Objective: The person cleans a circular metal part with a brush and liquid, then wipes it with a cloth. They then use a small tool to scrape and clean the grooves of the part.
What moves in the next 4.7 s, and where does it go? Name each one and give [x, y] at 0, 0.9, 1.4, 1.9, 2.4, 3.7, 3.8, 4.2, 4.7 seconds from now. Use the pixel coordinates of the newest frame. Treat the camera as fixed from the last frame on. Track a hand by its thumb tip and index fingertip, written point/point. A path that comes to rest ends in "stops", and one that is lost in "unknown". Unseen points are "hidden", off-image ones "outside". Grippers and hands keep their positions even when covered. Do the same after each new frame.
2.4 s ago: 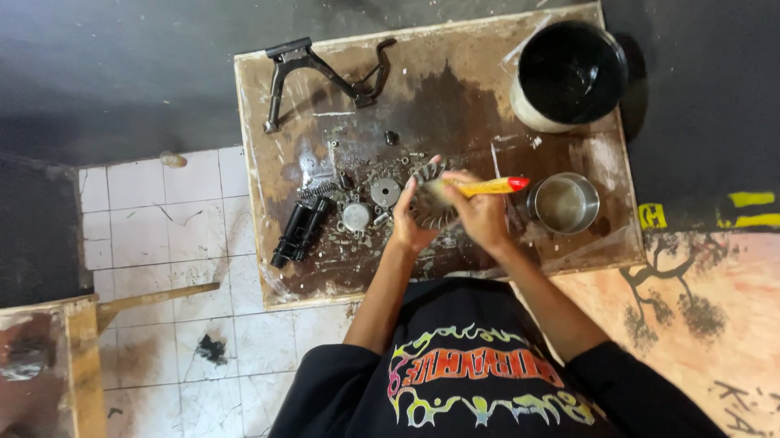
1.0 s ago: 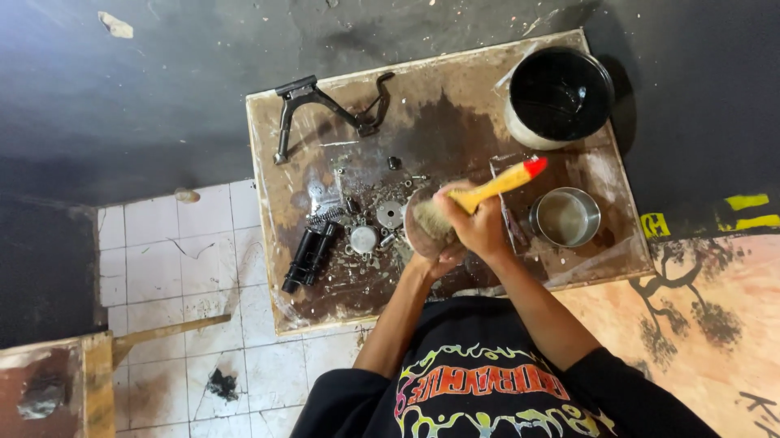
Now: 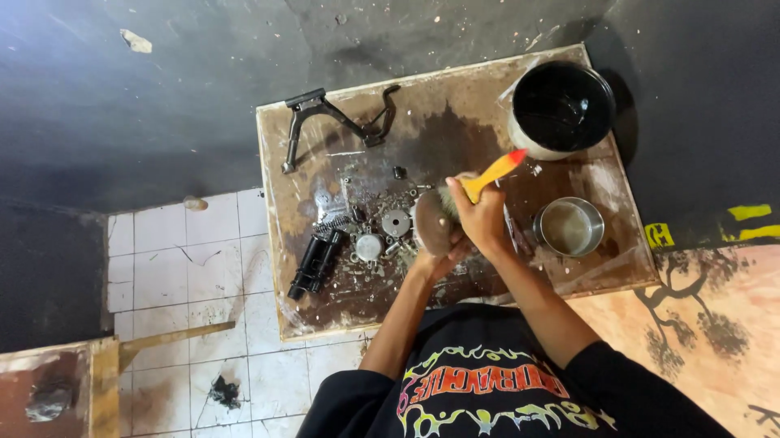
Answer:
yellow paintbrush with red tip: [480, 183] [456, 211] [457, 221] [416, 269] [407, 265] [504, 206] [515, 208] [515, 204] [489, 217]
left hand: [449, 233]/[451, 246] [394, 205]/[436, 194] [410, 208]/[426, 226] [404, 209]/[418, 205] [393, 210]/[410, 207] [408, 205]/[458, 193] [413, 204]/[454, 189] [420, 204]/[438, 213] [409, 208]/[425, 192]
right hand: [452, 183]/[452, 184] [433, 204]/[434, 199] [436, 211]/[442, 205] [407, 230]/[406, 220] [396, 245]/[398, 232] [480, 207]/[465, 207] [481, 203]/[477, 197] [479, 208]/[478, 195] [457, 224]/[456, 212]

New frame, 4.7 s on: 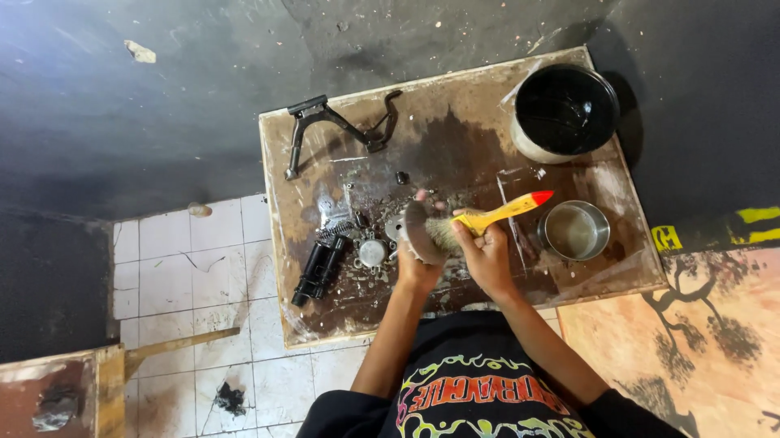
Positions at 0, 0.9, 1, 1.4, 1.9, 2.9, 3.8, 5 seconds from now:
round finned metal pulley disc: [420, 232] [423, 222] [424, 232] [426, 229] [428, 231] [419, 225] [391, 227] [398, 220]
yellow paintbrush with red tip: [487, 219] [445, 248] [470, 222] [438, 257] [457, 235] [414, 262] [550, 187] [561, 216]
left hand: [408, 211]/[424, 196] [375, 212]/[432, 195] [388, 215]/[432, 202] [388, 216]/[433, 203] [400, 212]/[438, 202] [392, 206]/[430, 190] [372, 207]/[392, 203] [371, 230]/[392, 210]
right hand: [457, 226]/[455, 214] [417, 251]/[415, 234] [445, 219]/[445, 203] [412, 256]/[407, 245] [430, 229]/[427, 216] [421, 234]/[409, 210] [540, 202]/[554, 194] [553, 242]/[557, 225]

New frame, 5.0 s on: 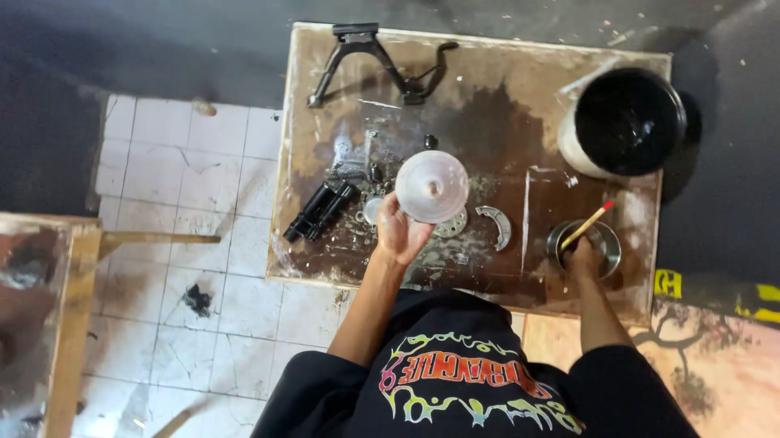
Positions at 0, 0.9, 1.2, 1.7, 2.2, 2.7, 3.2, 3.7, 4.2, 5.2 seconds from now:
round finned metal pulley disc: [431, 187] [468, 184] [471, 184] [470, 207] [479, 208] [474, 202] [461, 211] [467, 214] [453, 193] [444, 193]
folded reddish-brown sandpaper: hidden [464, 171] [468, 169] [465, 184] [462, 183] [458, 181] [454, 180] hidden hidden [467, 200]
left hand: [400, 189]/[428, 174] [439, 181]/[475, 172] [449, 182]/[478, 195] [442, 179]/[484, 180] [442, 182]/[481, 191] [440, 182]/[479, 182] [435, 190]/[472, 193] [427, 193]/[466, 203] [407, 182]/[453, 181] [415, 183]/[439, 174]
right hand: [564, 251]/[573, 236] [466, 198]/[467, 171] [461, 214]/[467, 179] [454, 233]/[460, 189] [456, 239]/[452, 214] [463, 219]/[456, 192] [458, 220]/[453, 191] [448, 242]/[454, 213] [440, 237]/[438, 211] [471, 226]/[462, 213]

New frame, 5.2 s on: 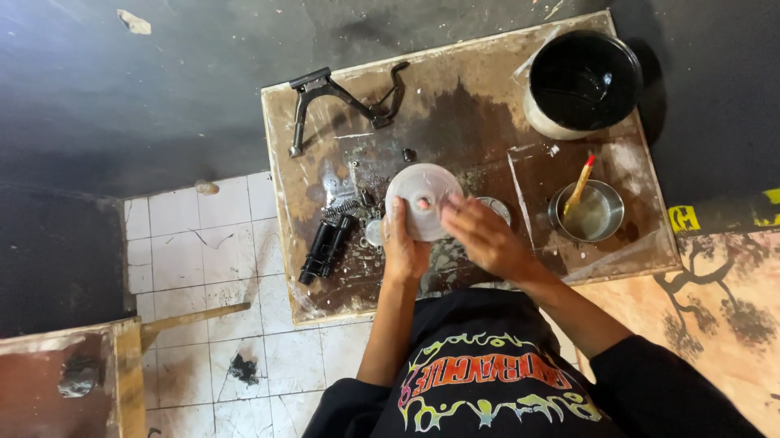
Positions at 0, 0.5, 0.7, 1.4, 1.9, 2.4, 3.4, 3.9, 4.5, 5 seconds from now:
round finned metal pulley disc: [424, 202] [425, 210] [426, 213] [440, 217] [432, 217] [432, 224] [428, 223] stops
folded reddish-brown sandpaper: [455, 202] [457, 193] [454, 204] hidden hidden hidden hidden [427, 192] hidden hidden
left hand: [394, 200]/[416, 186] [394, 199]/[421, 193] [395, 201]/[421, 194] [406, 201]/[433, 208] [380, 203]/[431, 195] [370, 214]/[419, 216] [367, 207]/[425, 206] [378, 203]/[412, 210] [385, 209]/[420, 196] [382, 209]/[423, 206]
right hand: [461, 225]/[446, 215] [469, 217]/[454, 210] [465, 226]/[450, 220] [461, 222]/[441, 212] [447, 224]/[431, 216] [444, 224]/[426, 211] [445, 230]/[429, 221] [435, 223]/[418, 212] [434, 224]/[411, 209] [437, 239]/[419, 226]

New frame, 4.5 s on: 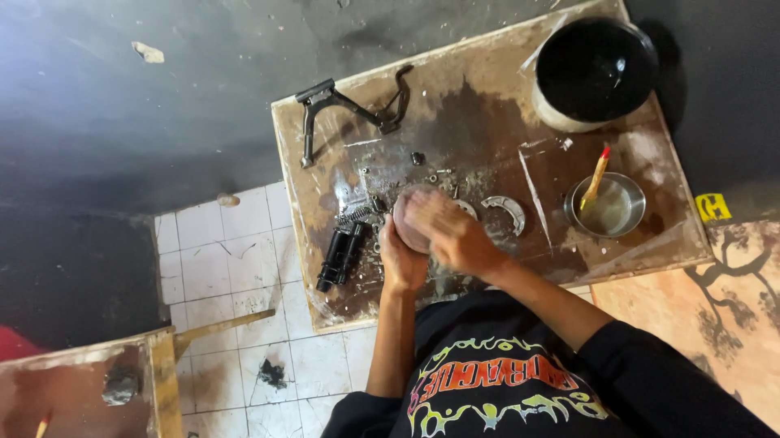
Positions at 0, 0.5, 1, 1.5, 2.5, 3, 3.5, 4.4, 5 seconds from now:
round finned metal pulley disc: [420, 219] [425, 220] [431, 226] [424, 221] [440, 212] [437, 213] [438, 216] [448, 226] [445, 227]
folded reddish-brown sandpaper: hidden hidden [423, 182] [428, 196] [432, 232] [445, 208] [457, 189] [442, 186] [449, 183]
left hand: [384, 213]/[419, 198] [380, 213]/[421, 207] [382, 221]/[431, 198] [375, 221]/[420, 202] [397, 212]/[436, 197] [393, 211]/[431, 192] [393, 214]/[430, 197] [407, 213]/[440, 201] [412, 215]/[442, 202]
right hand: [432, 226]/[407, 212] [434, 240]/[416, 228] [435, 227]/[424, 205] [434, 244]/[424, 218] [446, 260]/[439, 235] [455, 258]/[452, 220] [457, 242]/[457, 207] [443, 242]/[441, 206] [450, 226]/[443, 200]

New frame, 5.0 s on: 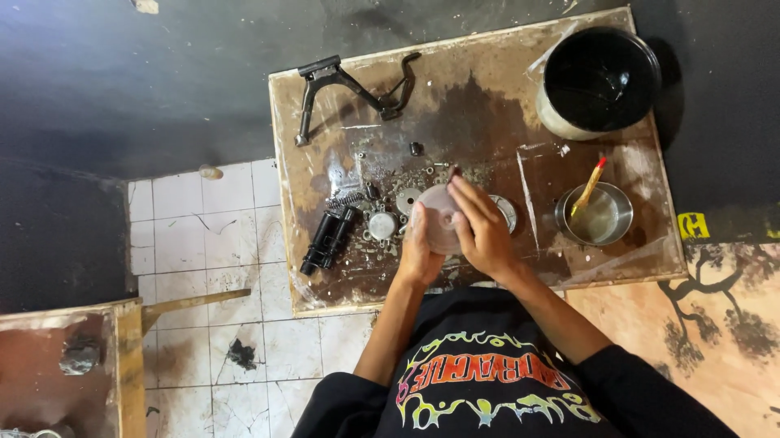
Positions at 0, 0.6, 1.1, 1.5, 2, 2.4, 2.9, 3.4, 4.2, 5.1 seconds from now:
round finned metal pulley disc: [445, 219] [430, 211] [408, 215] [421, 215] [431, 229] [432, 218] [438, 221] [441, 223] [434, 220] [430, 220]
folded reddish-brown sandpaper: [455, 174] [484, 204] [499, 204] [472, 207] [449, 214] [439, 214] [443, 212] [446, 209] [432, 211] [435, 204]
left hand: [414, 204]/[444, 193] [414, 201]/[432, 189] [399, 206]/[409, 173] [374, 201]/[420, 169] [396, 219]/[427, 172] [423, 220]/[434, 167] [458, 235]/[423, 167] [449, 241]/[439, 175] [434, 243]/[432, 180] [438, 250]/[425, 183]
right hand: [452, 219]/[446, 191] [484, 206]/[482, 196] [495, 202]/[500, 216] [474, 220]/[474, 203] [450, 219]/[449, 204] [442, 230]/[446, 220] [457, 230]/[455, 217] [459, 232]/[458, 221] [445, 231]/[444, 224] [446, 232]/[445, 225]

